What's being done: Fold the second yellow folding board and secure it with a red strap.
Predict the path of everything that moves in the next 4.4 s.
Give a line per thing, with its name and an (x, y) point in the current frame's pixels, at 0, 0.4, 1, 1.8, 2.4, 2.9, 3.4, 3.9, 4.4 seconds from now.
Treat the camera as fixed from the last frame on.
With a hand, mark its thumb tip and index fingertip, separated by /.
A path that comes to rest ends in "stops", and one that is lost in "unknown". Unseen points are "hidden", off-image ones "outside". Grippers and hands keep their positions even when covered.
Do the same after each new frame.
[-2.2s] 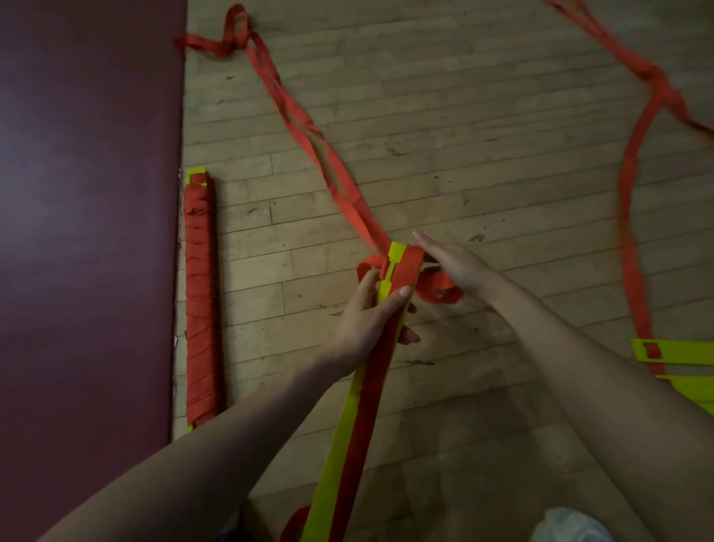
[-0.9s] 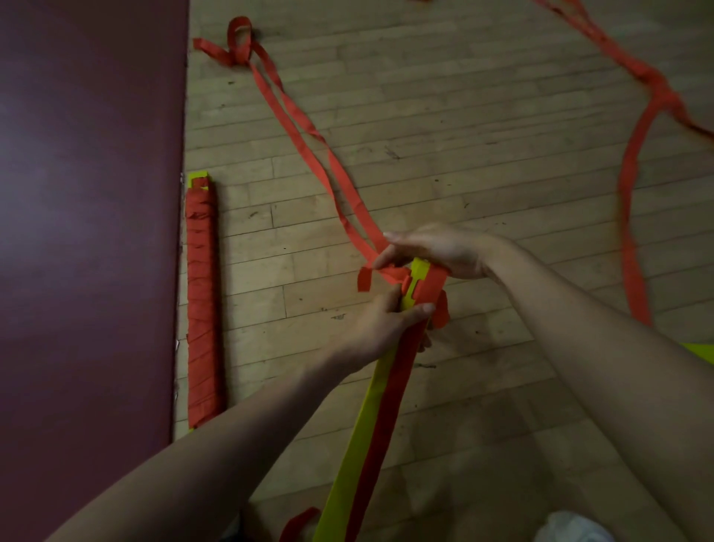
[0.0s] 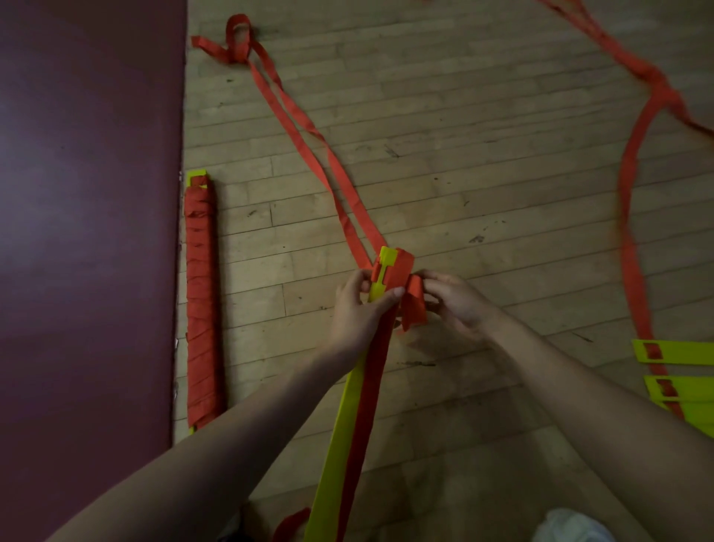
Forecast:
folded yellow slat board: (357, 397) (357, 396) (358, 395) (354, 393) (355, 394) (353, 392) (363, 395) (372, 395) (374, 393)
left hand: (411, 284)/(390, 280) (397, 290)/(395, 281) (401, 286)/(398, 277) (395, 282)/(398, 282) (396, 278)/(397, 284) (392, 278)/(393, 282) (404, 298)/(409, 283) (389, 268)/(408, 283) (388, 274)/(388, 283)
right hand: (412, 281)/(397, 284) (404, 289)/(392, 276) (409, 291)/(392, 286) (408, 286)/(419, 271) (442, 274)/(461, 288) (407, 304)/(408, 308) (378, 280)/(373, 284) (410, 278)/(404, 265) (410, 293)/(403, 267)

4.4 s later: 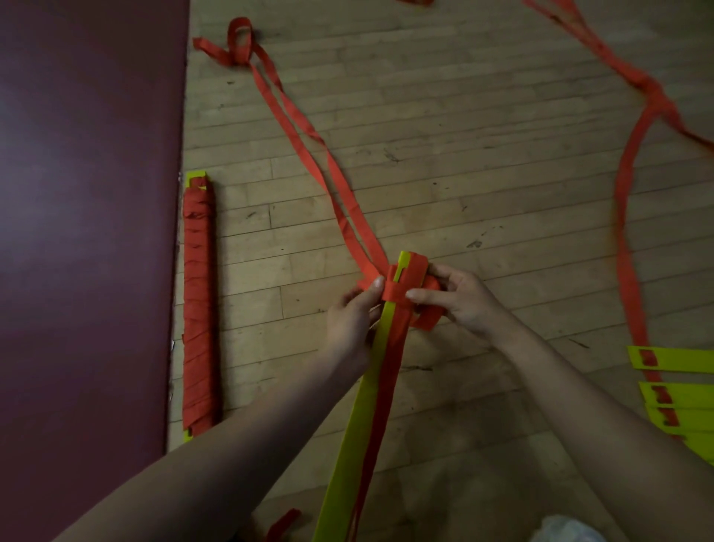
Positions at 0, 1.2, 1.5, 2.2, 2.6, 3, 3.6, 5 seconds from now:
folded yellow slat board: (370, 397) (356, 381) (352, 379) (352, 382) (354, 383) (349, 385) (350, 382) (356, 352)
long red strap: (345, 196) (344, 195) (340, 196) (352, 196) (352, 195) (353, 200) (355, 203) (372, 202)
left hand: (386, 278)/(385, 287) (395, 291)/(398, 286) (390, 284)/(388, 278) (396, 292)/(402, 277) (400, 294)/(402, 283) (393, 290)/(392, 278) (390, 272)/(402, 288) (440, 237)/(442, 237)
right hand: (407, 297)/(401, 271) (411, 284)/(396, 277) (401, 276)/(394, 263) (417, 253)/(402, 277) (409, 257)/(423, 285) (415, 277)/(406, 275) (419, 268)/(413, 281) (460, 255)/(461, 239)

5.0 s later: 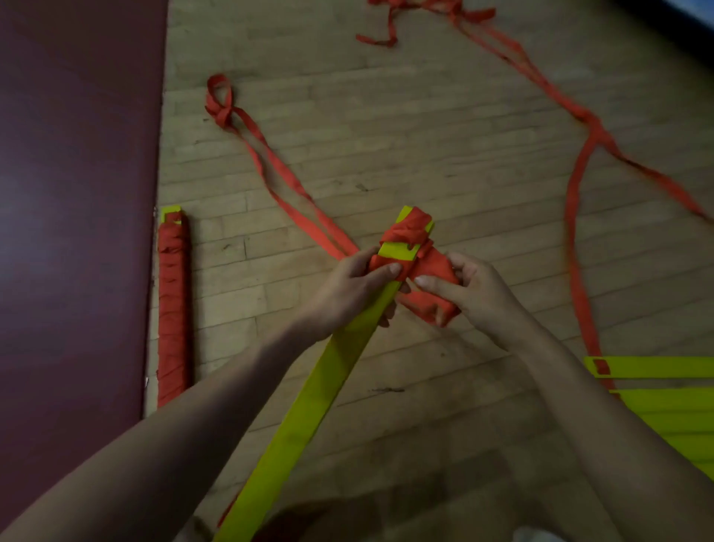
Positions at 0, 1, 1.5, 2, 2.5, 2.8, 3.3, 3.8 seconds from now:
folded yellow slat board: (324, 380) (147, 406) hidden hidden hidden hidden hidden hidden

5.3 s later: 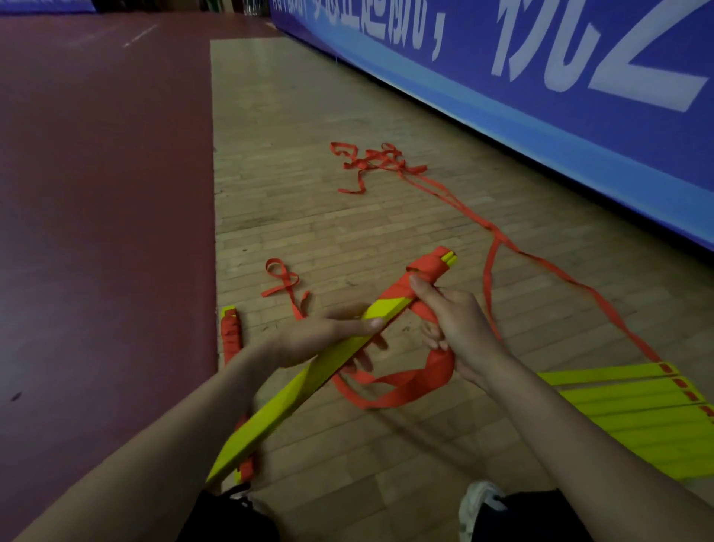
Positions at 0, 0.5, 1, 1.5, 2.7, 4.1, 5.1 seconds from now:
folded yellow slat board: (329, 360) (318, 354) (313, 352) (323, 350) (335, 341) (351, 336) (324, 338)
long red strap: (413, 386) (401, 382) (393, 384) (408, 391) (407, 378) (418, 373) (414, 373)
left hand: (385, 322)/(391, 314) (371, 327)/(369, 266) (369, 317)/(370, 312) (368, 312)/(370, 309) (365, 332)/(365, 332) (374, 325)/(371, 347) (363, 316)/(347, 312)
right hand: (410, 276)/(421, 310) (394, 324)/(396, 323) (391, 326)/(390, 333) (384, 305)/(400, 332) (397, 301)/(403, 316) (408, 281)/(422, 306) (389, 314)/(399, 322)

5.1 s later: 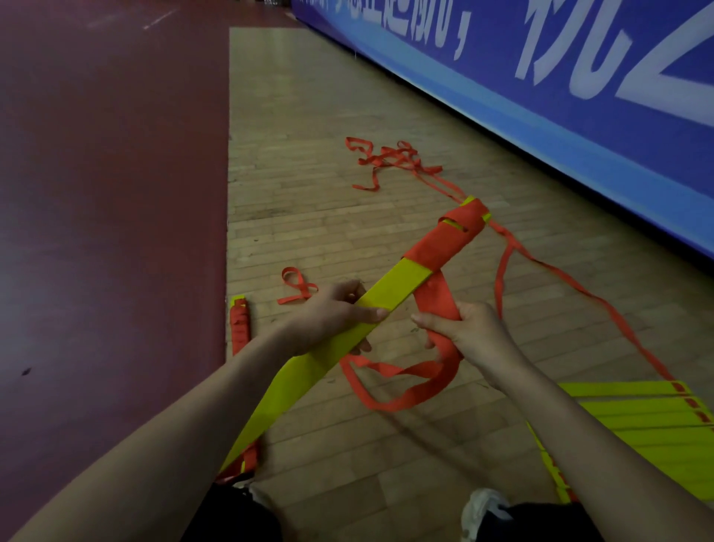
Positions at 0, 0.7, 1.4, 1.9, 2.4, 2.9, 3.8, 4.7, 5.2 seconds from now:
folded yellow slat board: (344, 335) (353, 340) (369, 325) (359, 311) (359, 309) (386, 318) (387, 329) (378, 315) (397, 314)
long red strap: (435, 378) (433, 379) (447, 371) (412, 367) (439, 385) (432, 396) (449, 396) (440, 389) (437, 390)
left hand: (385, 316)/(369, 310) (395, 319)/(404, 301) (390, 330)/(393, 341) (377, 285)/(383, 312) (377, 284)/(389, 313) (407, 318)/(397, 318) (390, 298)/(410, 347) (391, 292)/(391, 328) (419, 311)/(394, 317)
right hand: (412, 316)/(421, 325) (426, 282)/(441, 322) (437, 274)/(450, 297) (412, 302)/(416, 310) (413, 303)/(432, 328) (421, 295)/(430, 329) (441, 296)/(440, 307) (409, 319)/(432, 338) (426, 296)/(435, 332)

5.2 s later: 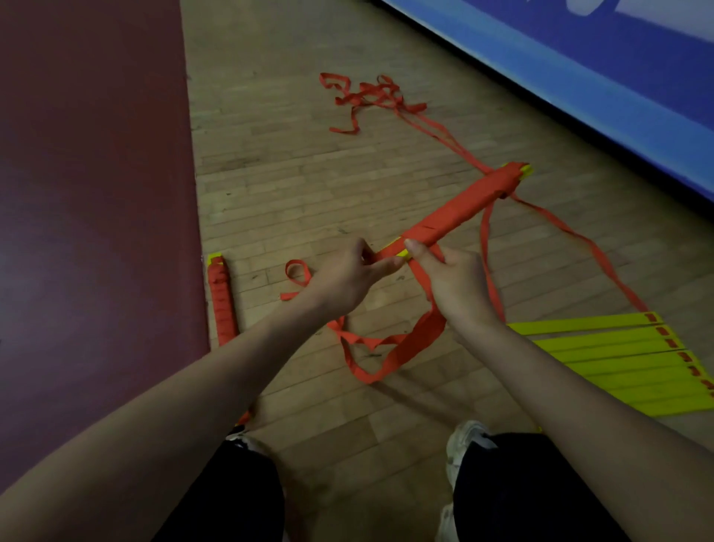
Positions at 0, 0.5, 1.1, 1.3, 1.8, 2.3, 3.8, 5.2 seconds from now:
folded yellow slat board: (377, 259) (358, 268) (349, 254) (346, 247) (340, 256) (345, 264) (375, 261) (359, 248)
long red strap: (421, 335) (422, 327) (412, 321) (426, 319) (414, 314) (424, 329) (420, 326) (403, 325)
left hand: (400, 255)/(374, 263) (367, 240)/(373, 295) (353, 232)/(368, 279) (350, 226)/(361, 267) (352, 227)/(360, 267) (363, 239)/(359, 271) (392, 263)/(383, 262) (359, 276)/(364, 261)
right hand: (407, 239)/(417, 276) (404, 238)/(413, 250) (390, 253)/(392, 261) (394, 255)/(403, 267) (392, 258)/(396, 268) (389, 264)/(397, 278) (401, 237)/(404, 258) (383, 274)/(380, 278)

